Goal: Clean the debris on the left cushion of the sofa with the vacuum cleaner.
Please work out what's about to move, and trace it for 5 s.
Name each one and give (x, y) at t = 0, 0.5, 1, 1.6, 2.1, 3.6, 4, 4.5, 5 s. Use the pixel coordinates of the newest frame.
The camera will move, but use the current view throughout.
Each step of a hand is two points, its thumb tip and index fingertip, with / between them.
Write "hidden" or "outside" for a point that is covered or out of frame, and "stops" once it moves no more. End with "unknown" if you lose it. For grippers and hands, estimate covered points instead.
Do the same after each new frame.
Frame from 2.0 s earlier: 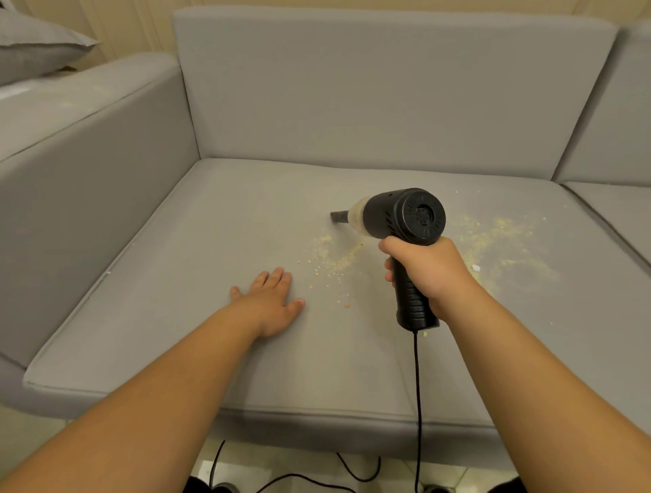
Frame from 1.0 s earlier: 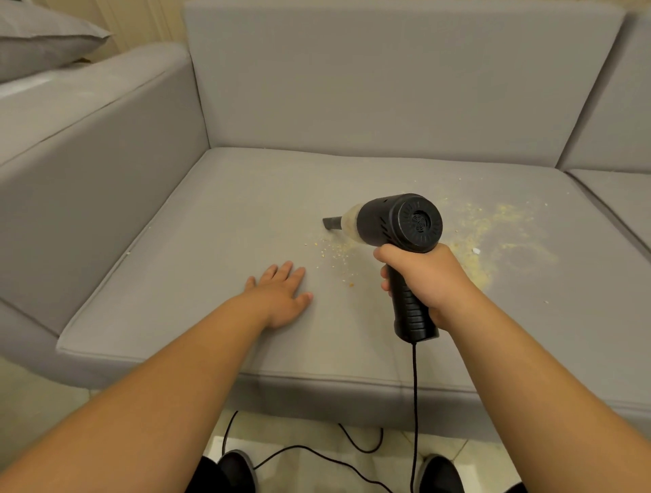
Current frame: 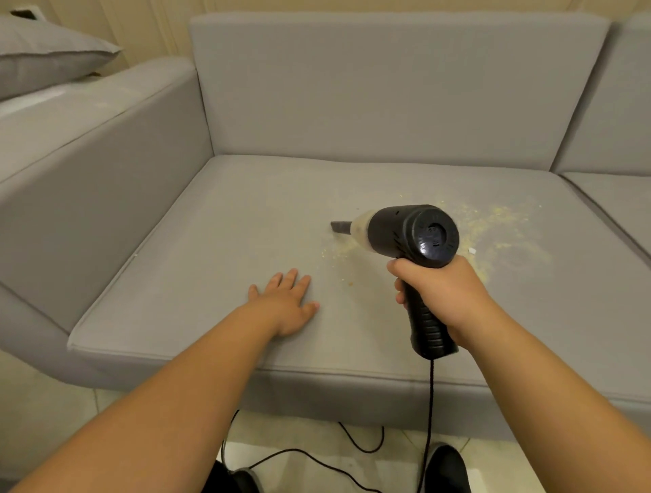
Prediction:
black handheld vacuum cleaner: (410, 238) (408, 247) (429, 267) (462, 275) (517, 269) (458, 238) (454, 224) (446, 239) (432, 233)
left hand: (316, 300)/(306, 273) (311, 301)/(302, 272) (325, 302)/(314, 276) (333, 304)/(319, 277) (335, 305)/(322, 277) (337, 298)/(326, 269) stops
right hand: (392, 270)/(396, 275) (390, 280)/(395, 282) (415, 304)/(418, 305) (447, 314)/(445, 312) (507, 313)/(496, 305) (443, 269)/(446, 274) (439, 254)/(442, 254) (434, 275)/(437, 279) (424, 263)/(428, 267)

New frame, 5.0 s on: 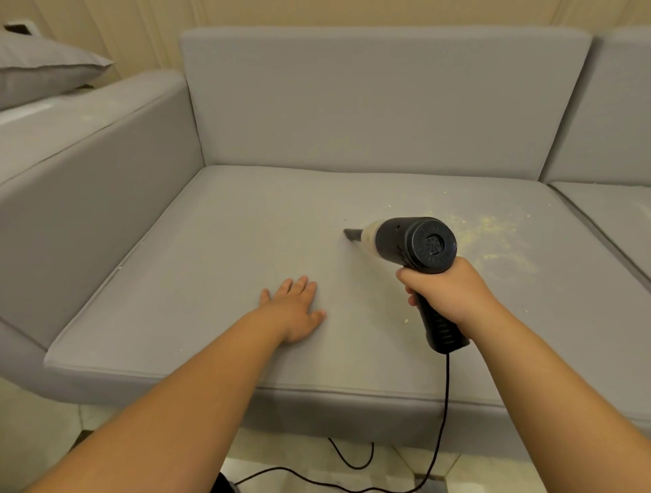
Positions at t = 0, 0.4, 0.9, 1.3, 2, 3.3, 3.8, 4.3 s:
black handheld vacuum cleaner: (412, 247) (408, 225) (445, 208) (457, 193) (436, 224) (450, 239) (440, 231) (467, 239)
left hand: (323, 308)/(312, 278) (338, 296)/(329, 268) (353, 283)/(347, 257) (362, 276)/(355, 252) (355, 291)/(349, 266) (373, 295)/(373, 270) (370, 298)/(371, 273) (366, 297)/(367, 273)
right hand: (404, 277)/(409, 281) (396, 253)/(402, 256) (427, 231)/(431, 230) (438, 211)/(442, 212) (419, 248)/(425, 253) (433, 266)/(437, 273) (424, 258)/(426, 266) (445, 268)/(448, 270)

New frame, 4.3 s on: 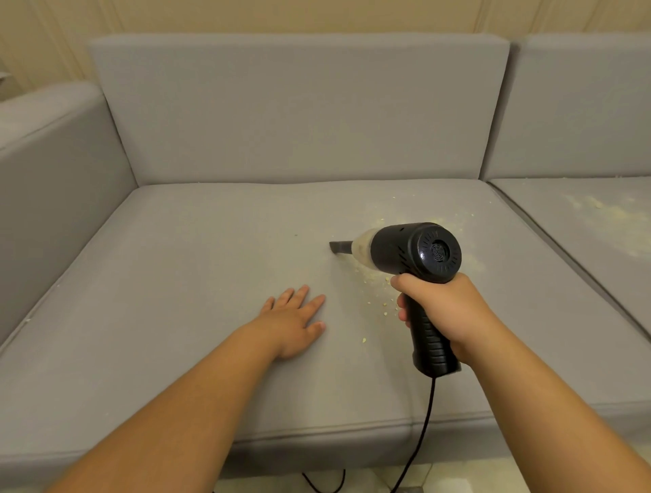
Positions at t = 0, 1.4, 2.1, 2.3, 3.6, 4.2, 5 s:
black handheld vacuum cleaner: (412, 254) (382, 221) (463, 178) (460, 183) (437, 197) (435, 196) (456, 228)
left hand: (321, 320)/(321, 292) (320, 314)/(319, 284) (356, 288)/(352, 261) (357, 286)/(353, 261) (358, 290)/(353, 264) stops
right hand: (394, 287)/(397, 288) (367, 247)/(370, 252) (442, 195)/(448, 195) (439, 200)/(444, 202) (418, 217)/(423, 217) (416, 214)/(422, 218) (435, 250)/(440, 255)

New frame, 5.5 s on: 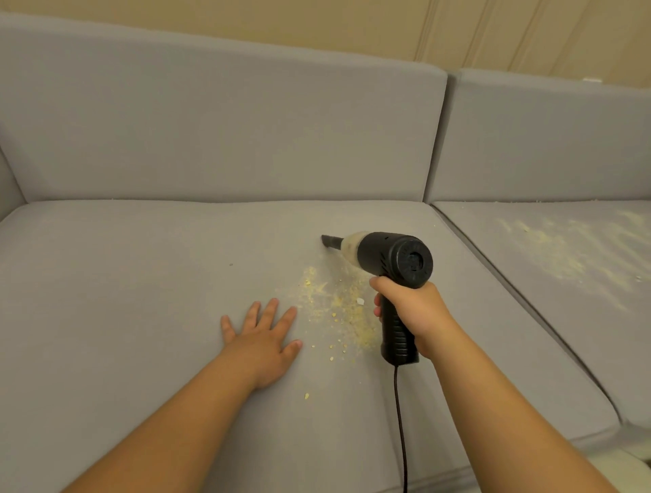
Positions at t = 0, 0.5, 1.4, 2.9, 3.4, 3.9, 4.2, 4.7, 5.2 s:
black handheld vacuum cleaner: (392, 260) (406, 271) (408, 273) (418, 324) (384, 346) (379, 347) (343, 347) (399, 361) (404, 346)
left hand: (299, 336)/(293, 304) (301, 338)/(294, 306) (304, 366)/(301, 328) (257, 425)/(253, 361) (258, 428)/(251, 368) (258, 423)/(252, 365) (256, 422)/(249, 365) (262, 421)/(255, 363) (252, 420)/(247, 362)
right hand: (372, 286)/(376, 291) (388, 298)/(390, 298) (388, 300)/(393, 306) (395, 363)/(403, 372) (369, 392)/(380, 399) (355, 391)/(367, 401) (327, 395)/(337, 403) (373, 406)/(378, 410) (378, 380)/(388, 387)

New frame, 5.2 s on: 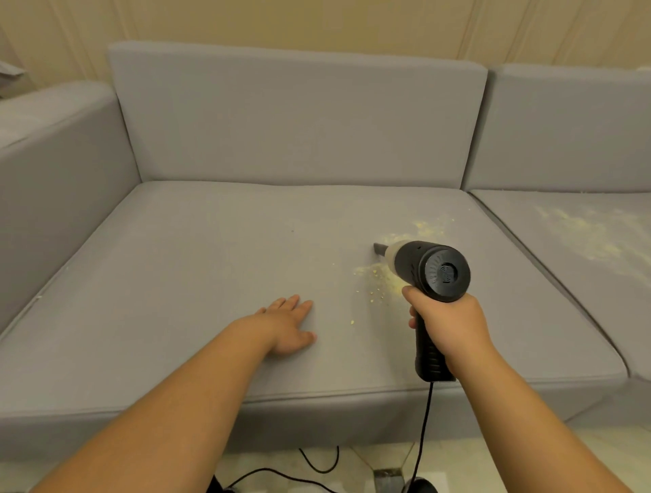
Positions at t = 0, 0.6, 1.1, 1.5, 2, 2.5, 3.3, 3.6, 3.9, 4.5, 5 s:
black handheld vacuum cleaner: (428, 271) (435, 268) (377, 300) (359, 308) (369, 314) (293, 276) (436, 251) (516, 217) (516, 206) (522, 203) (500, 203)
left hand: (312, 333)/(307, 297) (313, 335)/(309, 299) (288, 340)/(283, 304) (267, 350)/(258, 312) (275, 351)/(265, 312) (246, 333)/(242, 301) (332, 320)/(328, 290) (362, 298)/(356, 273) (375, 286)/(369, 263) (373, 279)/(368, 256) (374, 277)/(369, 256)
right hand: (407, 294)/(415, 302) (412, 287)/(419, 291) (361, 334)/(371, 346) (342, 344)/(353, 356) (355, 355)/(364, 361) (285, 309)/(294, 318) (413, 276)/(419, 280) (493, 235)/(498, 234) (494, 219)/(499, 222) (501, 215)/(508, 217) (483, 218)/(487, 218)

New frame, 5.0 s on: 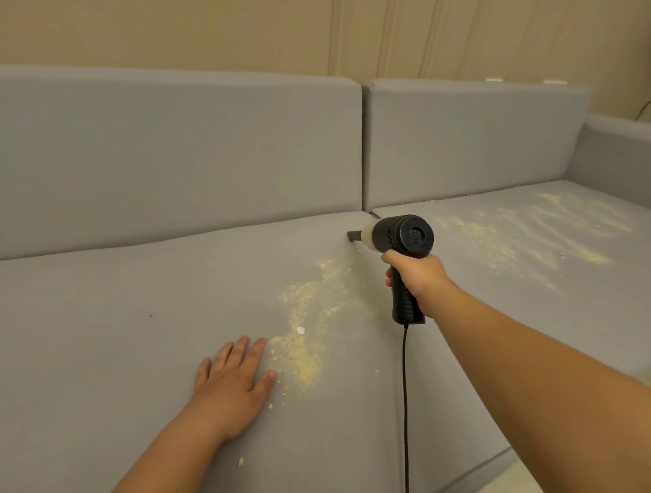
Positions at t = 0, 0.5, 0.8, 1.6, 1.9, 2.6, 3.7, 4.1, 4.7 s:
black handheld vacuum cleaner: (400, 239) (401, 261) (398, 265) (400, 273) (376, 277) (406, 287) (411, 296) (394, 296) (373, 295)
right hand: (385, 259)/(390, 257) (386, 284)/(390, 286) (382, 288)/(386, 292) (382, 297)/(387, 302) (363, 305)/(366, 309) (384, 311)/(389, 318) (387, 319)/(391, 321) (374, 327)/(377, 331) (352, 326)/(355, 332)

